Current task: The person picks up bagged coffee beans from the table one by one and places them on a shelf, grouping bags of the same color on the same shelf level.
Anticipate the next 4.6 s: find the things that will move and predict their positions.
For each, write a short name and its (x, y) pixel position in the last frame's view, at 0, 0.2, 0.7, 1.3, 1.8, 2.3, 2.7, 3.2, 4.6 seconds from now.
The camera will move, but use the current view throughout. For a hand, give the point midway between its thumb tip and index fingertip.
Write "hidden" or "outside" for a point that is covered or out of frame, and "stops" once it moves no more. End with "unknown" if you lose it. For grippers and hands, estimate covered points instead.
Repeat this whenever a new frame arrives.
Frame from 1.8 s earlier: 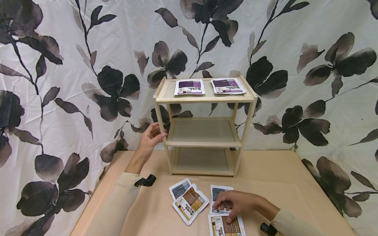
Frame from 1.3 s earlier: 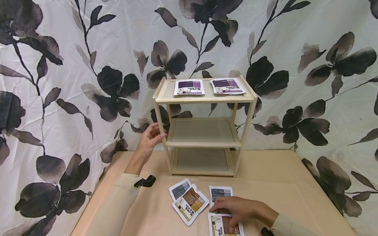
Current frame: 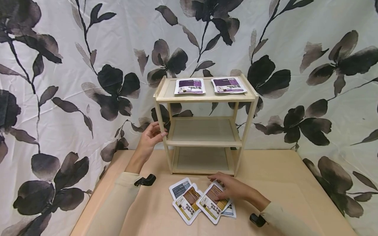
brown and yellow coffee bag: (214, 203) (214, 202) (212, 200) (211, 201) (211, 203) (211, 203) (213, 205) (213, 197) (216, 160)
right hand: (215, 187) (218, 190) (215, 189) (215, 193) (213, 197) (214, 198) (216, 198) (217, 190) (225, 155)

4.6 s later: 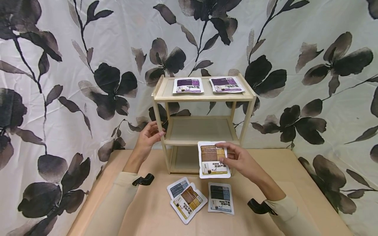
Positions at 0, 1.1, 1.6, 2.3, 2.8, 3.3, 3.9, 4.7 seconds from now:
brown and yellow coffee bag: (214, 159) (210, 137) (211, 131) (214, 127) stops
right hand: (223, 154) (221, 132) (220, 126) (223, 120) (228, 120) (227, 121) (217, 132) (200, 162)

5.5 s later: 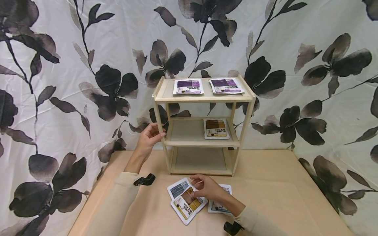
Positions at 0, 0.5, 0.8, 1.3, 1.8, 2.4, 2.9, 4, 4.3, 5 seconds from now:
brown and yellow coffee bag: (189, 204) (189, 203) (187, 203) (186, 202) (188, 201) (192, 205) (191, 202) (193, 200) (194, 198) (195, 185)
right hand: (195, 187) (196, 192) (196, 194) (193, 197) (196, 188) (194, 194) (192, 200) (195, 196) (197, 194) (200, 180)

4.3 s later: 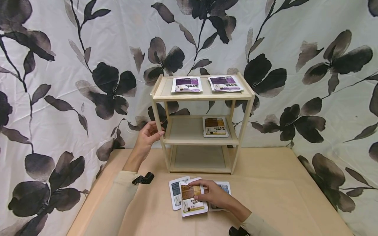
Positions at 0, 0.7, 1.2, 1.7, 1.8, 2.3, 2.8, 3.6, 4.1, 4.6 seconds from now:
brown and yellow coffee bag: (193, 197) (194, 184) (193, 176) (193, 166) (192, 164) (191, 150) (191, 140) (189, 128) (187, 125) (187, 123)
right hand: (196, 193) (199, 179) (200, 170) (199, 160) (199, 158) (200, 144) (201, 134) (197, 120) (196, 118) (195, 117)

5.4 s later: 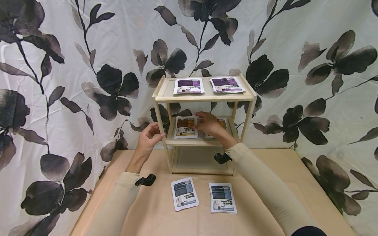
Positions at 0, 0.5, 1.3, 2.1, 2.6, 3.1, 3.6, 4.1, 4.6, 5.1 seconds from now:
right hand: (198, 120) (199, 124) (202, 141) (206, 163) (214, 175) (222, 182) (226, 189) (225, 191) (222, 187) (223, 188)

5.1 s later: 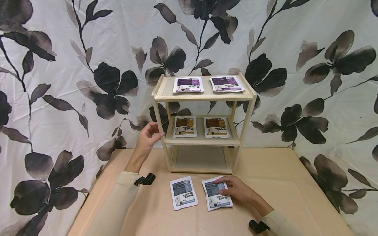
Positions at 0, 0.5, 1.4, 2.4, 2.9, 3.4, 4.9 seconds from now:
blue coffee bag: (217, 193) (215, 188) (212, 171) (210, 159) (211, 157) stops
right hand: (222, 188) (220, 181) (220, 166) (220, 153) (221, 151) (223, 152) (212, 160)

